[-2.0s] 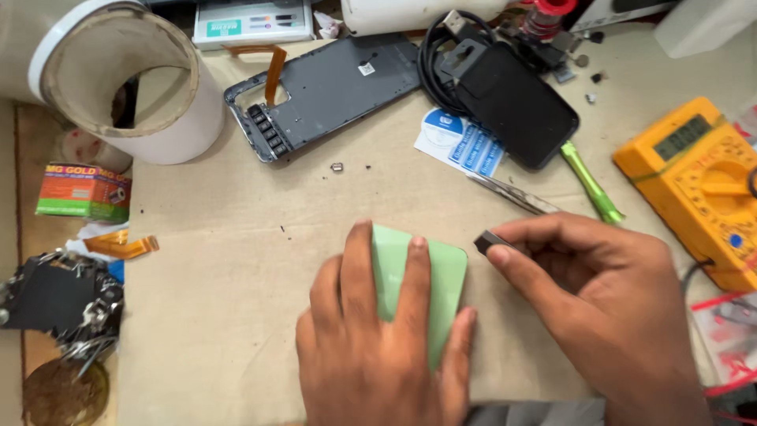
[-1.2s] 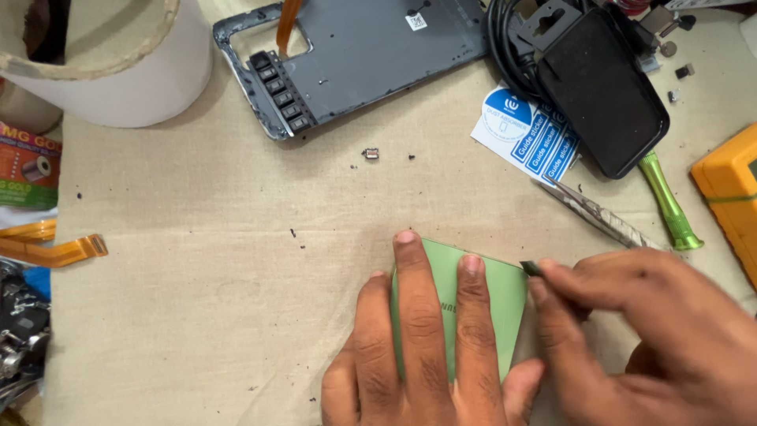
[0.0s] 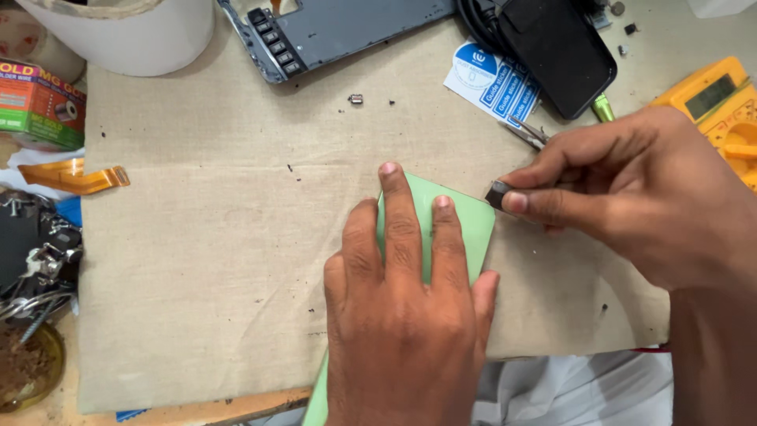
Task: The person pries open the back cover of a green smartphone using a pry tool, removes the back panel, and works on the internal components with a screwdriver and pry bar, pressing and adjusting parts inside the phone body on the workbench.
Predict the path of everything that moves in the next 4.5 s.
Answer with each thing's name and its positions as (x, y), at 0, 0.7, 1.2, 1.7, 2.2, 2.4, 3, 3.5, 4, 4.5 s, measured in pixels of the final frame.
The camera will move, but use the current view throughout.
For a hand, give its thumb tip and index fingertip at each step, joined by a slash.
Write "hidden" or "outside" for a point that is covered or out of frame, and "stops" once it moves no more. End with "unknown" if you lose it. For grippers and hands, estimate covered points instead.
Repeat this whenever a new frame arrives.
green smartphone: (408, 308) (405, 309) (402, 308) (396, 303) (393, 297) (392, 296) (412, 273) (464, 382) outside outside
small dark pry blade: (500, 196) (505, 199) (494, 202) (494, 197) (495, 193) (493, 192) (539, 280) (529, 133) (541, 367) (518, 415)
left hand: (494, 286)/(444, 209) (491, 288)/(441, 208) (486, 285)/(439, 208) (485, 282)/(439, 210) (472, 277)/(431, 200) (466, 274)/(423, 198) (453, 188)/(339, 112) outside/(383, 370) outside/(470, 425) outside
right hand: (519, 201)/(508, 188) (523, 204)/(514, 193) (516, 209)/(514, 201) (500, 217)/(494, 205) (505, 194)/(498, 183) (502, 194)/(496, 184) (557, 280)/(555, 266) (546, 151)/(543, 133) (561, 372)/(548, 344) outside/(522, 405)

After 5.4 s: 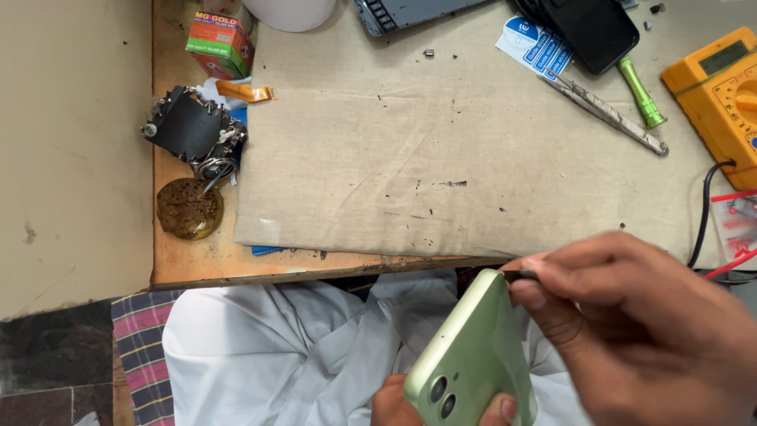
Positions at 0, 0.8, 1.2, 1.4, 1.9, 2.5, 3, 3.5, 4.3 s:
green smartphone: (473, 361) (480, 371) (485, 372) (490, 374) (497, 379) (498, 408) (509, 418) (499, 402) (507, 406)
small dark pry blade: (518, 276) (530, 300) (537, 300) (549, 314) (556, 312) (577, 343) (585, 358) (561, 343) (565, 337)
left hand: (508, 381)/(500, 316) (508, 373)/(469, 289) (515, 363)/(490, 290) (527, 368)/(504, 292) (518, 378)/(507, 300) (532, 423)/(535, 349) (540, 424)/(553, 364) (527, 408)/(525, 340) (535, 400)/(550, 345)
right hand: (529, 290)/(531, 281) (542, 328)/(546, 299) (542, 328)/(557, 301) (538, 345)/(554, 312) (574, 321)/(586, 318) (579, 342)/(588, 344) (597, 366)/(612, 369) (580, 369)/(593, 349) (589, 345)/(581, 334)

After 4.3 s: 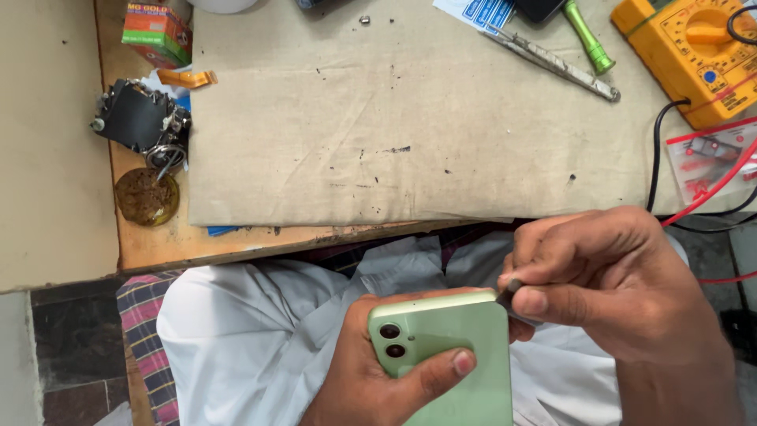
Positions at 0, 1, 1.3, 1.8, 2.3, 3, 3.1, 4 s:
green smartphone: (450, 367) (454, 377) (450, 366) (455, 376) (445, 338) (353, 282) (351, 268) (434, 329)
small dark pry blade: (513, 298) (526, 320) (516, 301) (529, 316) (522, 220) (482, 82) stops
left hand: (473, 359)/(497, 307) (481, 374)/(512, 331) (472, 354)/(500, 307) (483, 371)/(508, 319) (461, 305)/(473, 269) (352, 241)/(362, 213) (346, 217)/(357, 194) (442, 301)/(430, 250)
right hand: (530, 302)/(522, 292) (534, 321)/(527, 315) (528, 296)/(515, 286) (543, 319)/(532, 306) (537, 211)/(537, 181) (459, 211)/(430, 159) (476, 206)/(441, 160) (455, 289)/(454, 251)

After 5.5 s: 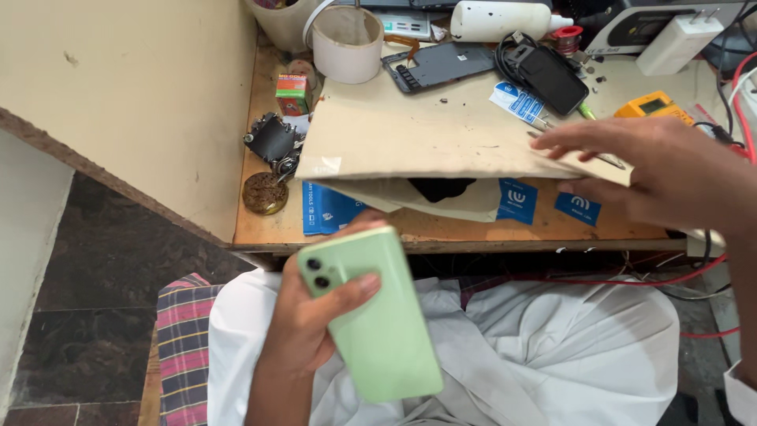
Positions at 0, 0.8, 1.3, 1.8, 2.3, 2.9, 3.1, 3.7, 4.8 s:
green smartphone: (373, 314) (382, 278) (380, 271) (366, 269) (356, 300) outside outside outside (445, 424)
black and gold card: hidden hidden hidden hidden (500, 253) (484, 397) hidden hidden (539, 387)
beige work mat: (473, 130) (492, 142) (491, 136) (484, 138) (477, 173) stops
left hand: (375, 283)/(385, 232) (379, 238)/(384, 194) (376, 228)/(382, 189) (371, 228)/(372, 190) (363, 264)/(361, 223) (447, 424)/(448, 375) outside/(453, 384) outside/(459, 386) (464, 404)/(476, 372)
right hand: (566, 185)/(532, 145) (437, 205)/(455, 199) (412, 208)/(439, 199) (447, 234)/(450, 227) (550, 287)/(571, 281) (486, 415)/(477, 385) (514, 420)/(496, 392) (517, 418)/(497, 382) (507, 384)/(505, 372)

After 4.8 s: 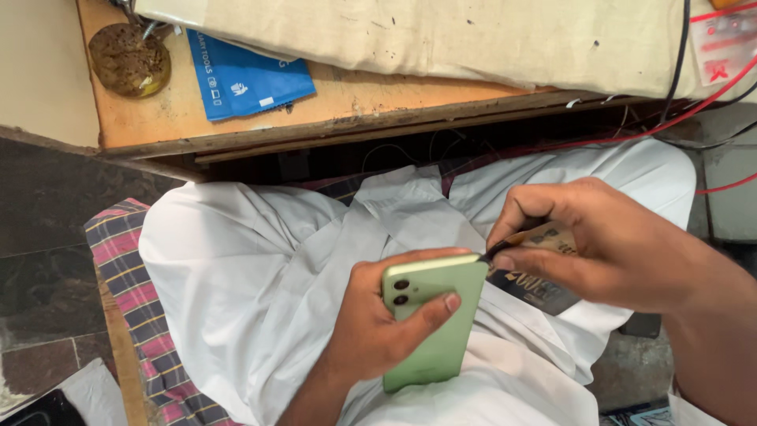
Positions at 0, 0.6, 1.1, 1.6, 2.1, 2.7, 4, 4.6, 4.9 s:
green smartphone: (432, 322) (415, 314) (421, 300) outside outside outside outside outside outside
black and gold card: (538, 270) (513, 283) (523, 285) outside outside outside outside outside outside
left hand: (453, 299)/(464, 263) (432, 280)/(435, 250) (444, 263)/(445, 239) outside outside outside outside outside outside
right hand: (501, 271)/(498, 259) (489, 253)/(481, 248) (495, 246)/(482, 247) outside outside outside outside outside outside

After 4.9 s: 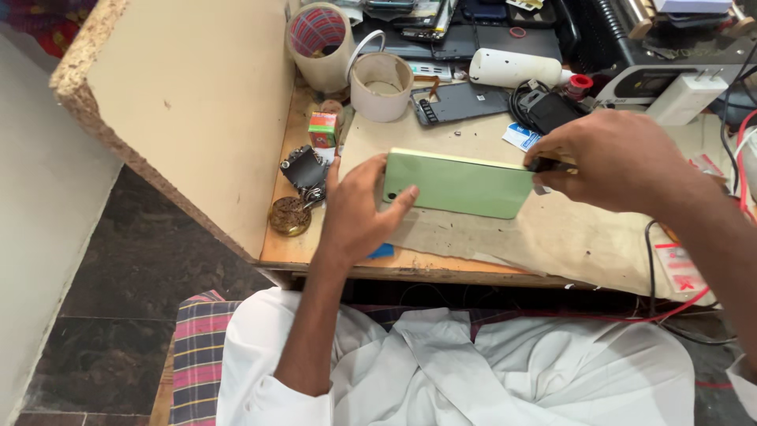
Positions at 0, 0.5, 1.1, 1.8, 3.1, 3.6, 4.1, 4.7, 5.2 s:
green smartphone: (457, 185) (479, 202) (473, 209) (471, 210) (469, 218) (533, 165) (500, 167) (477, 166) (457, 155)
black and gold card: (549, 166) (575, 181) (583, 198) (594, 251) (557, 252) (612, 164) (581, 149) (606, 174) (548, 153)
left hand: (414, 187)/(389, 155) (439, 199)/(410, 154) (527, 231)/(533, 198) (529, 224)/(533, 193) (506, 234)/(513, 227) (538, 174)/(527, 159) (524, 172)/(515, 154) (482, 160)/(471, 149) (459, 145)/(453, 147)
right hand: (544, 180)/(533, 167) (568, 199)/(548, 175) (569, 212)/(580, 196) (550, 222)/(554, 209) (548, 252)/(556, 240) (614, 180)/(608, 161) (598, 173)/(610, 169) (571, 159)/(572, 144) (531, 163)/(514, 103)

